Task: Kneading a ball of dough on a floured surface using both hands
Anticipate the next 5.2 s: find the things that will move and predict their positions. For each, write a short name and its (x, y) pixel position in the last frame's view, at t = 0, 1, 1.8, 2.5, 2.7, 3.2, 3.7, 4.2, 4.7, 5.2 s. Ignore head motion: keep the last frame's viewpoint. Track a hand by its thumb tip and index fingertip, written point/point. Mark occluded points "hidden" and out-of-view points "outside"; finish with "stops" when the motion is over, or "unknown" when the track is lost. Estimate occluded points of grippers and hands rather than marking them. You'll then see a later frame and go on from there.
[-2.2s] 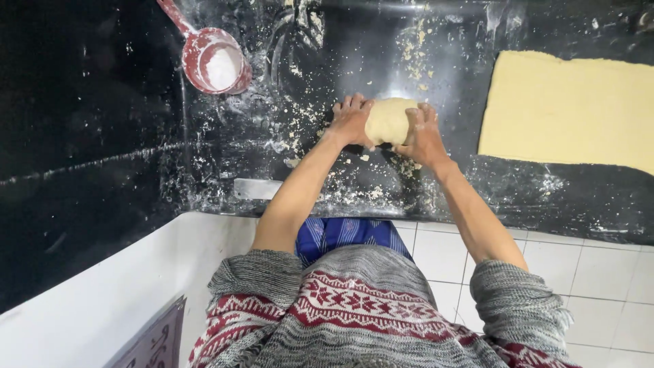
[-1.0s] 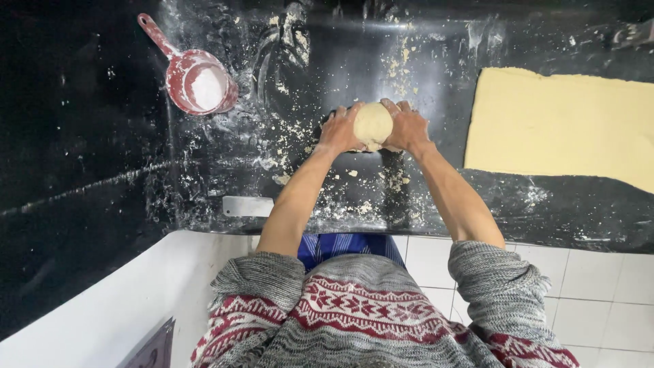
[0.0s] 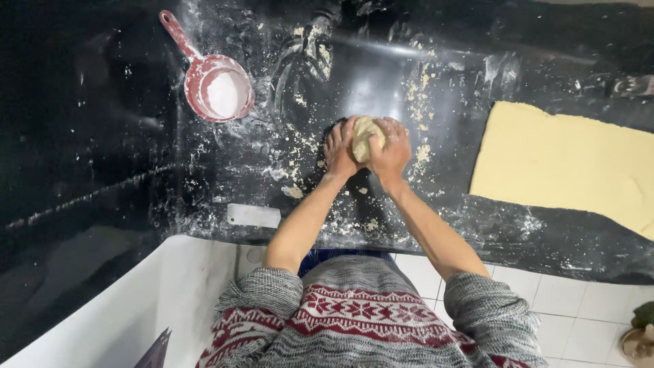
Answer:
ball of pale yellow dough: (367, 139) (361, 115) (367, 142) (367, 110) (367, 107) (365, 118) (370, 152) (359, 136) (358, 116) (359, 139)
left hand: (366, 166)/(354, 117) (365, 137)/(349, 107) (347, 121)/(342, 116) (352, 98)/(349, 88) (356, 83)/(352, 78) (359, 100)/(359, 87) (354, 131)/(344, 126) (340, 123)/(338, 110) (334, 94)/(335, 95) (331, 125)/(336, 120)
right hand: (374, 133)/(375, 123) (351, 94)/(367, 94) (390, 138)/(393, 130) (383, 93)/(380, 88) (378, 79)/(376, 78) (368, 107)/(372, 103) (359, 176)/(363, 176) (375, 130)/(384, 122) (379, 95)/(380, 97) (384, 141)/(382, 131)

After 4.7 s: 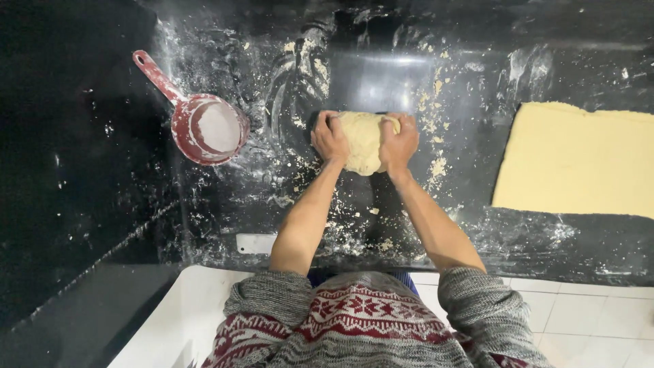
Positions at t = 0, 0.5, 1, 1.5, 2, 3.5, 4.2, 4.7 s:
ball of pale yellow dough: (363, 141) (365, 172) (365, 202) (357, 188) (359, 183) (356, 216) (416, 240) (434, 223)
left hand: (334, 117)/(336, 116) (333, 160)/(337, 154) (357, 181)/(352, 174) (330, 175)/(337, 168) (333, 164)/(336, 163) (329, 196)/(335, 196) (418, 233)/(416, 227) (442, 211)/(448, 205)
right hand: (384, 121)/(386, 121) (392, 172)/(390, 161) (374, 191)/(381, 179) (371, 176)/(369, 165) (376, 161)/(375, 163) (378, 195)/(377, 199) (441, 220)/(436, 211) (451, 208)/(443, 200)

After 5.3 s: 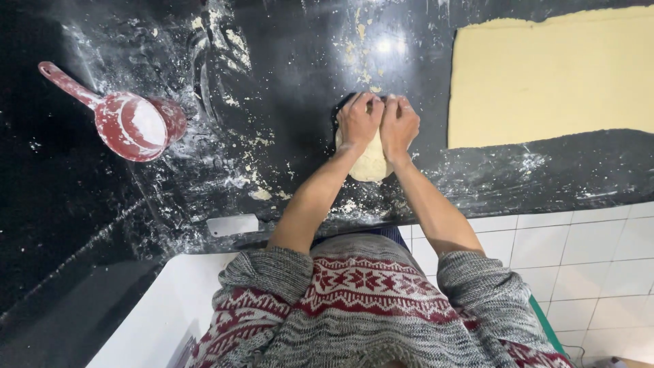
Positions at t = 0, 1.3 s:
ball of pale yellow dough: (369, 148) (372, 120)
left hand: (377, 101)/(377, 102) (372, 123)/(355, 94)
right hand: (390, 98)/(385, 104) (371, 160)/(387, 105)

